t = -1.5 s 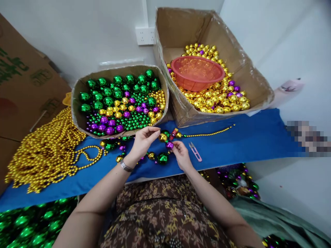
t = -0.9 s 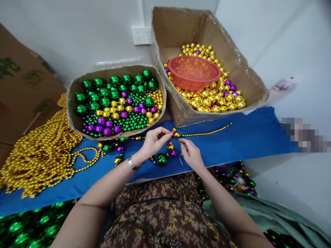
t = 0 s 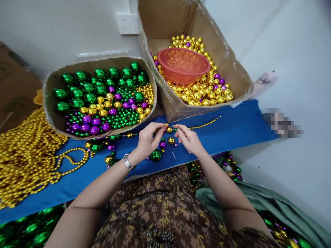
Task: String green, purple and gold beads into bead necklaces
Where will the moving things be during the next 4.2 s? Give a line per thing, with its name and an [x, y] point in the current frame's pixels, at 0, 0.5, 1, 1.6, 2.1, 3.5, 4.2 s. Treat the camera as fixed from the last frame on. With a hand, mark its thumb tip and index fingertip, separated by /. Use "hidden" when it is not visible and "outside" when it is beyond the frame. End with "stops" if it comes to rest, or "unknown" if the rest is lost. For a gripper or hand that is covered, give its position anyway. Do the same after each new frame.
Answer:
green, purple and gold bead necklace: [159, 145] [161, 144] [157, 141] [159, 140] [158, 144] [127, 147] [128, 151]
left hand: [166, 131]/[168, 128] [161, 139]/[167, 139] [158, 147]/[164, 145] [157, 147]/[165, 146] [152, 138]/[153, 138] [163, 142]/[163, 144] [134, 181]/[136, 191]
right hand: [177, 131]/[172, 129] [180, 144]/[176, 143] [179, 147]/[175, 144] [180, 141]/[179, 139] [181, 124]/[180, 129] unknown

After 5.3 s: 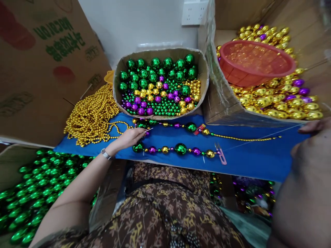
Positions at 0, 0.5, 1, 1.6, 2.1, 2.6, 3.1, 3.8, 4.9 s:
green, purple and gold bead necklace: [168, 139] [170, 138] [177, 135] [184, 136] [184, 135] [176, 136] [180, 137] [173, 136] [179, 130]
long thin beading needle: hidden hidden [268, 129] [247, 131] [249, 156] [243, 165] stops
left hand: [146, 133]/[143, 138] [161, 140]/[162, 144] [192, 142]/[191, 144] [202, 134]/[205, 134] [216, 140]/[217, 137] [205, 146]/[202, 148] [202, 129]/[198, 131] [179, 117]/[177, 120] [181, 86]/[178, 91]

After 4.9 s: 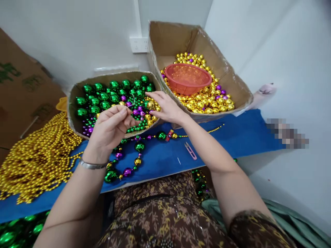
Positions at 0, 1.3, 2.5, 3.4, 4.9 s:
green, purple and gold bead necklace: [139, 146] [144, 146] [143, 151] [144, 150] hidden
left hand: [130, 110]/[130, 114] [152, 118]/[150, 120] [154, 135]/[153, 138] [157, 134]/[154, 139] unknown
right hand: [150, 111]/[145, 94] [231, 126]/[228, 124] [157, 128]/[156, 130] [153, 127]/[153, 128] unknown

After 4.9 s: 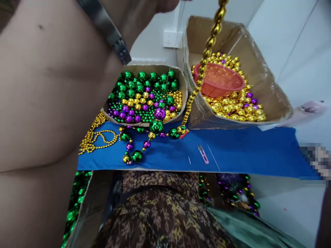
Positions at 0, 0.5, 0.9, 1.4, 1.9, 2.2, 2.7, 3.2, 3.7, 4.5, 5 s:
green, purple and gold bead necklace: hidden [161, 148] [167, 152] [164, 147] [165, 146] [164, 147] [165, 147] [164, 147] [163, 147] [164, 148] [169, 120]

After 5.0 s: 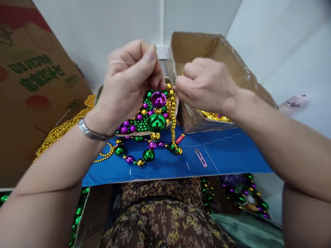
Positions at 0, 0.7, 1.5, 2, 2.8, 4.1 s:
green, purple and gold bead necklace: [156, 131] [162, 150] [162, 145] [158, 147] [156, 153] [157, 154]
left hand: [157, 53]/[154, 75] [173, 122]/[167, 129] [164, 118]/[163, 126] [161, 123]/[156, 131] [160, 140]/[161, 145] [156, 143]/[161, 146]
right hand: [196, 55]/[189, 90] [171, 121]/[185, 126] [176, 129]/[171, 129] [162, 143]/[162, 127] [173, 132]/[172, 134] [163, 139]/[162, 141]

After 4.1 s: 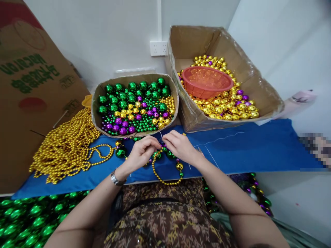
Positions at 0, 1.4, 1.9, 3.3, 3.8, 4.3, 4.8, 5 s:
left hand: [156, 145]/[160, 148] [144, 140]/[147, 147] [148, 137]/[148, 143] [155, 138]/[158, 143] [158, 141]/[161, 146] [153, 140]/[151, 148] [151, 140]/[147, 148] [149, 141]/[148, 149]
right hand: [163, 140]/[162, 143] [184, 132]/[181, 137] [180, 136]/[184, 142] [162, 144]/[160, 146] [159, 145]/[156, 147] [176, 136]/[175, 141] [180, 138]/[183, 143] [174, 139]/[176, 143]

